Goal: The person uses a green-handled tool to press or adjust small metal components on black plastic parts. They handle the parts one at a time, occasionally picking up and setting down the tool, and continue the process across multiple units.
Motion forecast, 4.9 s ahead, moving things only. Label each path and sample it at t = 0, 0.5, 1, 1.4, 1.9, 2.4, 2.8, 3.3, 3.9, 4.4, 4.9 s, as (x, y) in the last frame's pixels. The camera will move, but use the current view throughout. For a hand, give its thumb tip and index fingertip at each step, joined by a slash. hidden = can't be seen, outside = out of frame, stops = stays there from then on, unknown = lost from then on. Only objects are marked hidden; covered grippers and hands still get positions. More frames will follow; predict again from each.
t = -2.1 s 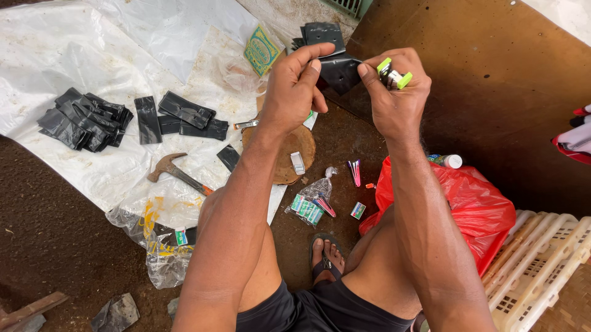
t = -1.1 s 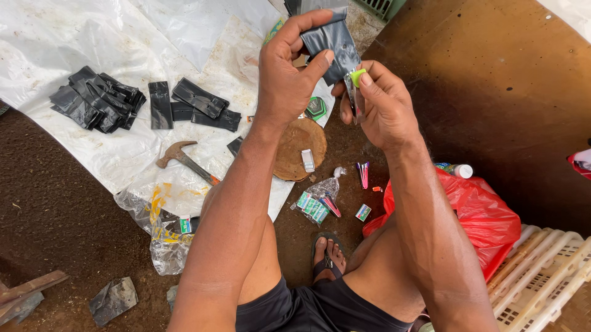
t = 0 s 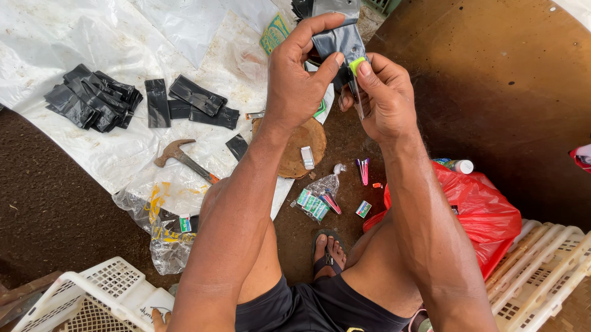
small green-tipped metal stapler: (356, 83) (357, 83) (369, 81) (370, 79) (358, 89) (353, 85) (401, 71) (402, 68) (391, 71) (400, 71) (393, 81)
bunch of perforated black plastic bags: (336, 35) (337, 36) (336, 36) (339, 38) (343, 36) (345, 37) (347, 44) (341, 50) (339, 52) (346, 48) (339, 45)
left hand: (340, 58)/(341, 20) (341, 57)/(340, 17) (338, 59)/(339, 19) (341, 60)/(342, 22) (339, 52)/(344, 18) (342, 52)/(347, 20) (337, 63)/(353, 18) (332, 44)/(342, 27) (328, 47)/(344, 35) (337, 50)/(349, 37) (341, 59)/(343, 30)
right hand: (363, 63)/(348, 66) (362, 62)/(352, 69) (379, 58)/(361, 62) (378, 54)/(364, 61) (369, 70)/(350, 72) (354, 71)/(346, 71) (371, 56)/(373, 59) (365, 62)/(379, 55) (365, 57)/(371, 67) (377, 58)/(381, 70) (366, 74)/(366, 75)

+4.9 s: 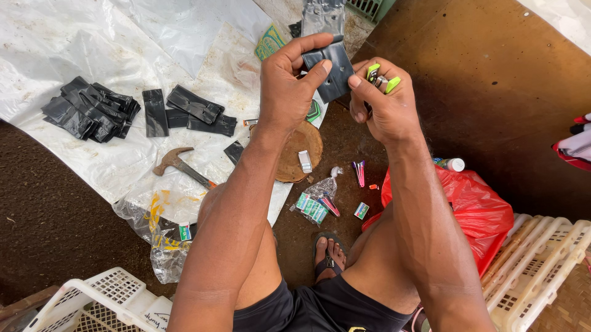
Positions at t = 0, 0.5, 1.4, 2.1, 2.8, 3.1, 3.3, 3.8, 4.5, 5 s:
small green-tipped metal stapler: (380, 83) (345, 100) (349, 97) (350, 94) (357, 90) (355, 92) (345, 98) (339, 98) (374, 84) (401, 70)
bunch of perforated black plastic bags: (326, 51) (317, 44) (328, 51) (325, 50) (326, 50) (322, 47) (323, 46) (323, 48) (328, 52) (337, 67)
left hand: (329, 64)/(329, 37) (320, 58)/(318, 28) (334, 64)/(334, 35) (330, 64)/(328, 34) (332, 66)/(331, 36) (327, 60)/(325, 30) (328, 61)/(324, 32) (328, 61)/(325, 33) (323, 54)/(329, 32) (329, 67)/(326, 35)
right hand: (353, 78)/(354, 79) (355, 79)/(333, 82) (355, 78)/(343, 80) (355, 76)/(344, 80) (360, 68)/(351, 73) (363, 74)/(346, 75) (351, 82)/(333, 81) (340, 82)/(330, 82) (348, 71)/(347, 75) (372, 61)/(375, 45)

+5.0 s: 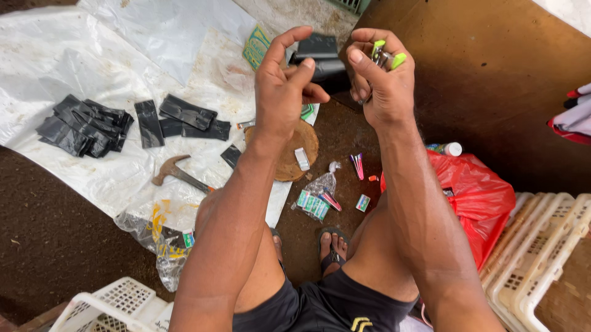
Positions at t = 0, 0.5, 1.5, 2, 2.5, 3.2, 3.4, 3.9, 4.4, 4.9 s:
small green-tipped metal stapler: (383, 61) (372, 69) (402, 76) (390, 73) (351, 97) (328, 113) (328, 110) (328, 108) (328, 107) (338, 104)
bunch of perforated black plastic bags: (319, 63) (320, 69) (342, 55) (331, 50) (299, 39) (306, 55) stops
left hand: (311, 63)/(305, 31) (304, 60)/(309, 34) (330, 54)/(341, 37) (336, 65)/(333, 29) (303, 54)/(297, 17) (310, 73)/(307, 34) stops
right hand: (353, 54)/(355, 38) (339, 71)/(344, 69) (371, 59)/(380, 71) (359, 78)/(366, 82) (353, 83)/(341, 71) (339, 99)/(321, 91) (336, 94)/(321, 89) (332, 92)/(321, 89) (332, 90)/(322, 88) (344, 88)/(330, 84)

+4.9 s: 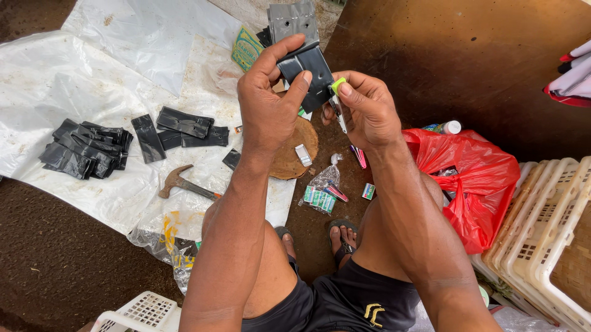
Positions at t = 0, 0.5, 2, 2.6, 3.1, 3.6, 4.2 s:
small green-tipped metal stapler: (339, 102) (341, 102) (383, 83) (382, 83) (382, 85) (369, 93) (363, 103)
bunch of perforated black plastic bags: (300, 57) (302, 57) (328, 67) (324, 60) (324, 61) (313, 58) (308, 55)
left hand: (308, 77)/(301, 38) (310, 74)/(302, 36) (317, 73)/(309, 31) (311, 67)/(323, 52) (316, 69)/(322, 50) (317, 76)/(314, 43) (311, 74)/(306, 40)
right hand: (343, 85)/(328, 82) (351, 85)/(332, 82) (366, 66)/(352, 46) (351, 76)/(353, 80) (360, 70)/(360, 84) (341, 86)/(345, 92) (341, 99)/(342, 100)

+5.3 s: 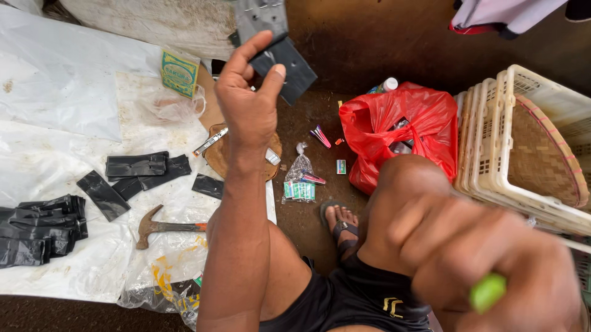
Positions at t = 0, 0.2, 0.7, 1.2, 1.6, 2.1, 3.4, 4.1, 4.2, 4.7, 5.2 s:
small green-tipped metal stapler: (487, 292) (465, 158) (357, 68) (362, 73) (358, 74) (349, 81) (332, 92) (330, 90) (329, 90) (341, 81) (337, 84)
bunch of perforated black plastic bags: (273, 50) (275, 45) (299, 37) (313, 39) (308, 40) (304, 40) (306, 48) stops
left hand: (281, 67)/(268, 34) (283, 63)/(272, 29) (308, 60)/(297, 26) (312, 46)/(309, 26) (306, 46)/(303, 24) (301, 44)/(301, 26) (302, 48)/(304, 33) (304, 49)/(305, 32) (303, 49)/(306, 32) (298, 49)/(299, 32) (304, 52)/(306, 36)
right hand: outside/(468, 315) (475, 181)/(422, 135) (326, 73)/(331, 65) (335, 71)/(347, 72) (331, 73)/(343, 74) (338, 79)/(336, 64) (341, 68)/(320, 78) (337, 67)/(322, 76) (333, 67)/(321, 77) (351, 56)/(328, 64) (343, 58)/(328, 67)

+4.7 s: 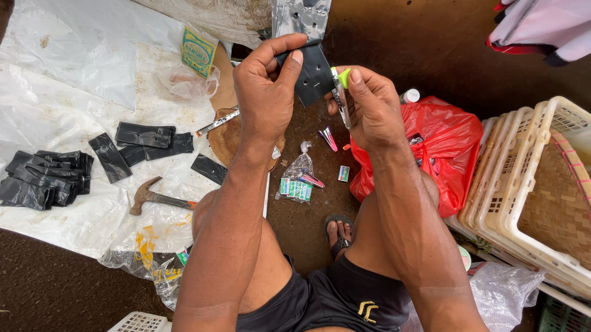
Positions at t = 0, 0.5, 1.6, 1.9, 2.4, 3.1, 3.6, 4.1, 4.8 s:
small green-tipped metal stapler: (342, 95) (339, 98) (319, 105) (363, 85) (376, 79) (359, 86) (329, 107) (331, 101) (343, 98)
bunch of perforated black plastic bags: (305, 52) (310, 53) (309, 51) (311, 52) (313, 59) (295, 44) (296, 46) (303, 49) (302, 49)
left hand: (298, 54)/(302, 36) (304, 58)/(309, 42) (305, 52)/(309, 33) (303, 51)/(307, 33) (304, 59)/(300, 31) (302, 65)/(293, 24) (303, 68)/(293, 23) (312, 70)/(302, 27) (309, 70)/(299, 26)
right hand: (356, 70)/(331, 75) (348, 71)/(332, 78) (323, 83)/(312, 87) (337, 80)/(335, 86) (337, 80)/(346, 73) (353, 84)/(333, 76) (335, 86)/(318, 87) (336, 83)/(322, 83) (352, 74)/(331, 74)

